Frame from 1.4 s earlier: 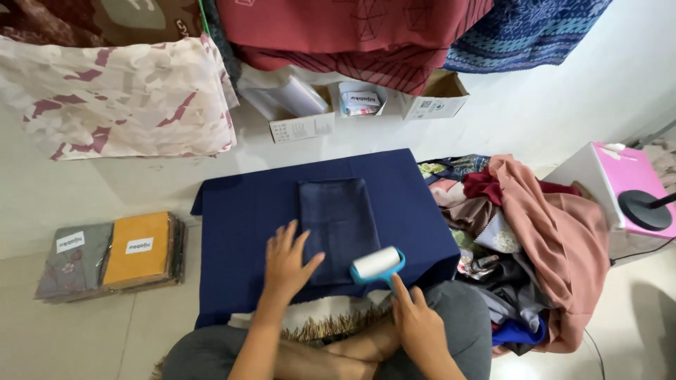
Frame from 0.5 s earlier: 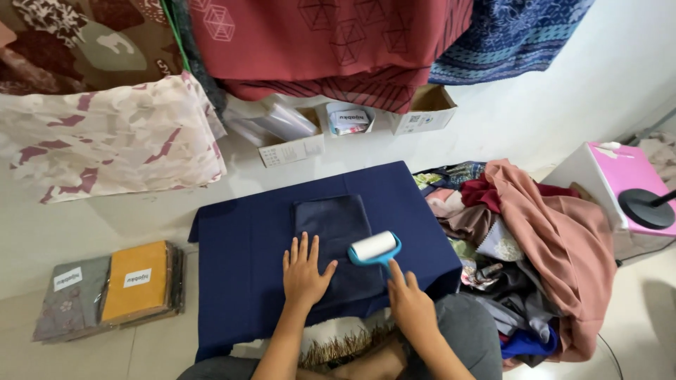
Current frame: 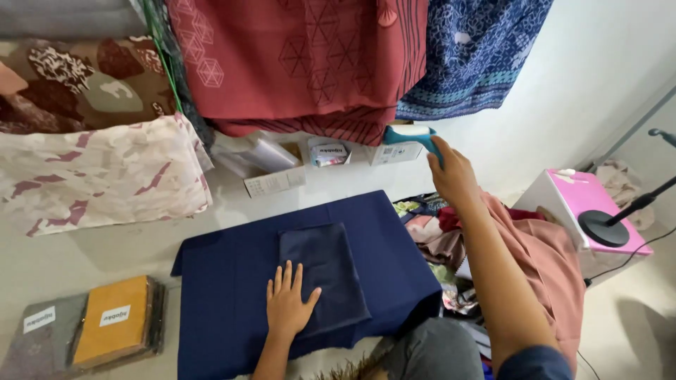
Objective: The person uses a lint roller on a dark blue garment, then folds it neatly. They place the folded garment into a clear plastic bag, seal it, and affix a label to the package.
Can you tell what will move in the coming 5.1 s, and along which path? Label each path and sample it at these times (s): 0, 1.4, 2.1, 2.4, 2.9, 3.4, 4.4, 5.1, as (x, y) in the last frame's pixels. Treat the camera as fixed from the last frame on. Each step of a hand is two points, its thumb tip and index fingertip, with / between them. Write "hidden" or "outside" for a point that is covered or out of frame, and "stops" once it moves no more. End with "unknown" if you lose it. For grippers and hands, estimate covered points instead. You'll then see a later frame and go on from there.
dark blue folded garment: (322, 277) (313, 260) (310, 252) (307, 250) (308, 253) (306, 228) (320, 267) (315, 267)
left hand: (319, 288)/(299, 264) (272, 282)/(297, 270) (276, 251)/(275, 254) (274, 250)/(271, 253) (282, 239)/(265, 245) (284, 229)/(266, 221) (292, 264)/(282, 269) (292, 263)/(281, 261)
right hand: (431, 154)/(431, 138) (345, 258)/(339, 258) (329, 223)/(337, 224) (335, 229)/(337, 217) (323, 232)/(341, 228) (335, 223)/(343, 211) (349, 247)/(355, 256) (329, 235)/(330, 227)

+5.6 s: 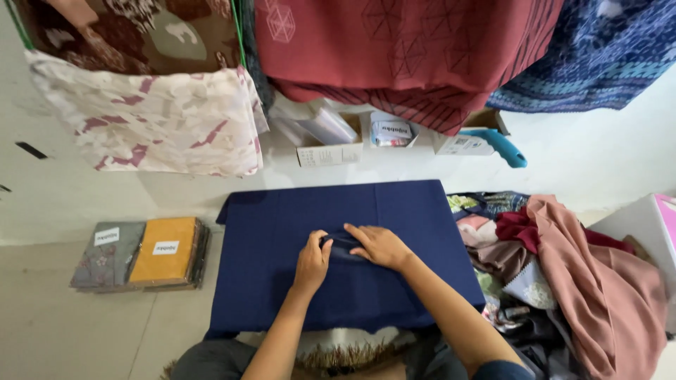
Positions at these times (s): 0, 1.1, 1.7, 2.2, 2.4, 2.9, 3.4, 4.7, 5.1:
dark blue folded garment: (346, 246) (414, 253) (417, 253) (418, 252) (417, 252) (419, 252) (417, 254) (419, 256) (382, 287)
clear plastic bag: hidden (321, 124) (318, 129) (314, 253) (305, 238) (308, 249) (320, 268) (301, 268) (301, 265)
left hand: (331, 239)/(325, 235) (309, 123)/(298, 119) (293, 102)/(292, 104) (306, 291)/(309, 287) (301, 278)/(302, 272) (335, 298)/(328, 286) (354, 299)/(337, 313) (335, 273)/(334, 273) (333, 271)/(333, 272)
right hand: (350, 252)/(344, 225) (419, 243)/(414, 228) (422, 242)/(416, 227) (422, 241)/(416, 226) (422, 241)/(418, 226) (424, 241)/(420, 226) (425, 243)/(421, 227) (427, 247)/(423, 229) (386, 276)/(374, 261)

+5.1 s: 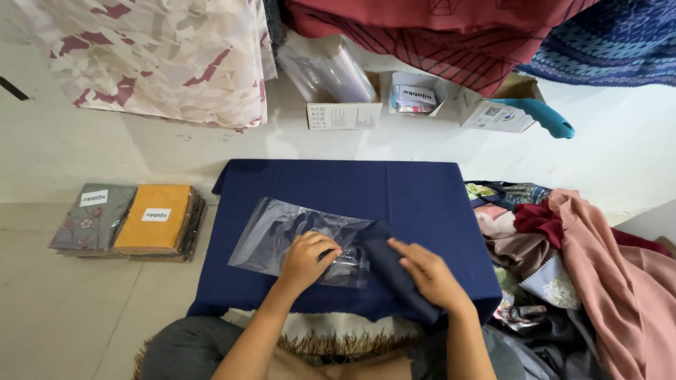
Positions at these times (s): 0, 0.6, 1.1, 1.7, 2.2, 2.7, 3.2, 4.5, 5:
dark blue folded garment: (395, 270) (377, 282) (350, 273) (341, 260) (345, 237) (338, 233) (344, 250) (345, 246) (350, 254)
clear plastic bag: (304, 242) (303, 240) (292, 227) (303, 215) (307, 222) (303, 218) (305, 227) (302, 223) (312, 230)
left hand: (339, 251)/(339, 252) (335, 244)/(337, 245) (331, 252)/(331, 250) (296, 236)/(316, 226) (290, 234)/(298, 233) (293, 237)/(297, 234) (295, 241)/(284, 239) (279, 234)/(244, 218) (345, 247)/(346, 222)
right hand: (401, 259)/(388, 241) (377, 268)/(360, 258) (349, 264)/(336, 234) (345, 256)/(338, 229) (357, 252)/(346, 226) (349, 246)/(337, 217) (354, 292)/(352, 244) (328, 299)/(309, 257) (371, 309)/(364, 268)

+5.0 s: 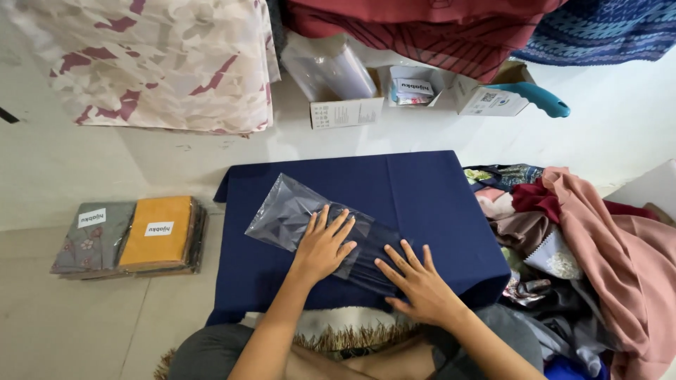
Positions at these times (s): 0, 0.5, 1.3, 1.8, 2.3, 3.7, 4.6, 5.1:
dark blue folded garment: (359, 249) (336, 235) (325, 232) (317, 226) (319, 232) (324, 240) (323, 240) (328, 223)
clear plastic bag: (320, 229) (318, 227) (316, 227) (315, 226) (323, 232) (334, 237) (332, 235) (334, 209)
left hand: (354, 243)/(352, 218) (355, 243)/(353, 218) (336, 234)/(333, 212) (336, 236)/(334, 214) (292, 219)/(284, 199) (317, 239)/(303, 214) (359, 206)/(356, 200) (324, 176)/(320, 171)
right hand: (385, 300)/(375, 261) (365, 283)/(353, 253) (356, 276)/(343, 257) (339, 270)/(329, 255) (359, 273)/(345, 249) (329, 239)/(344, 213) (393, 254)/(400, 234) (374, 226)/(380, 205)

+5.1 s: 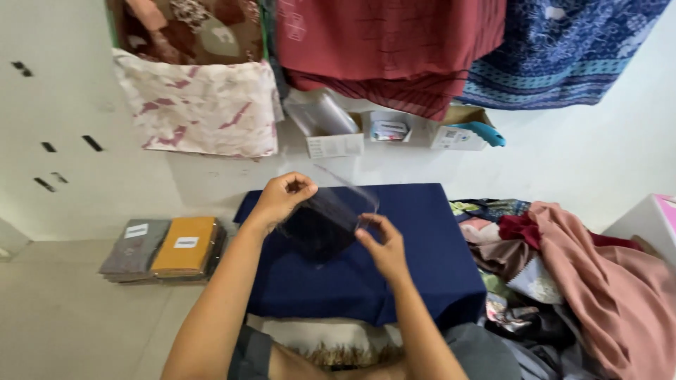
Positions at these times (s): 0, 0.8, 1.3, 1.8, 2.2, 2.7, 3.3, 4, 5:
dark blue folded garment: (319, 228) (285, 234) (348, 257) stops
clear plastic bag: (325, 217) (293, 232) (359, 257) stops
white hijabku label: hidden hidden hidden hidden hidden hidden hidden (453, 223) (404, 251)
left hand: (317, 188)/(314, 186) (325, 247)/(322, 249) (400, 288)/(398, 268) (343, 257)/(331, 235) (343, 257)/(334, 235) (313, 242)/(313, 229) (302, 235)/(311, 227) (306, 239)/(313, 232) (314, 241)/(318, 237)
right hand: (357, 232)/(363, 216) (334, 204)/(331, 199) (424, 223)/(421, 211) (360, 247)/(370, 228) (358, 250)/(376, 233) (400, 137)/(390, 125) (413, 132)/(402, 139) (454, 229)/(449, 225) (422, 248)/(414, 250)

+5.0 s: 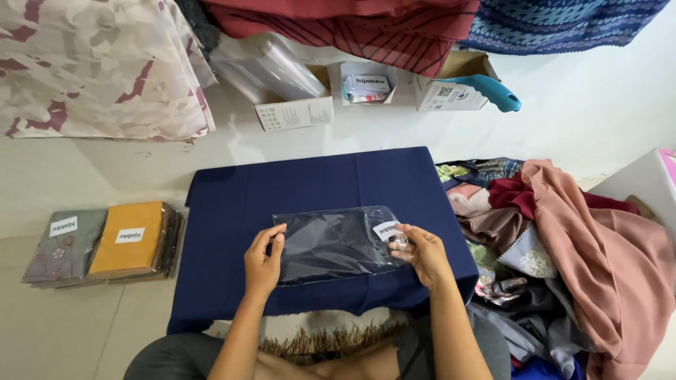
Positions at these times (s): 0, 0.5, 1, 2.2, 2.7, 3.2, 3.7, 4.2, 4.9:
clear plastic bag: (341, 244) (338, 244) (338, 244) (336, 244) (333, 246) (326, 246) (326, 244) (321, 244) (317, 245)
white hijabku label: (387, 229) (379, 232) (370, 235) (358, 236) (351, 234) (339, 236) (335, 236) (329, 236) (320, 241)
right hand: (407, 226)/(398, 227) (407, 221)/(387, 230) (393, 231)/(396, 219) (381, 237)/(391, 213) (370, 238)/(378, 217) (358, 237)/(368, 212) (351, 239)/(367, 207) (335, 251)/(365, 205) (340, 253)/(351, 205)

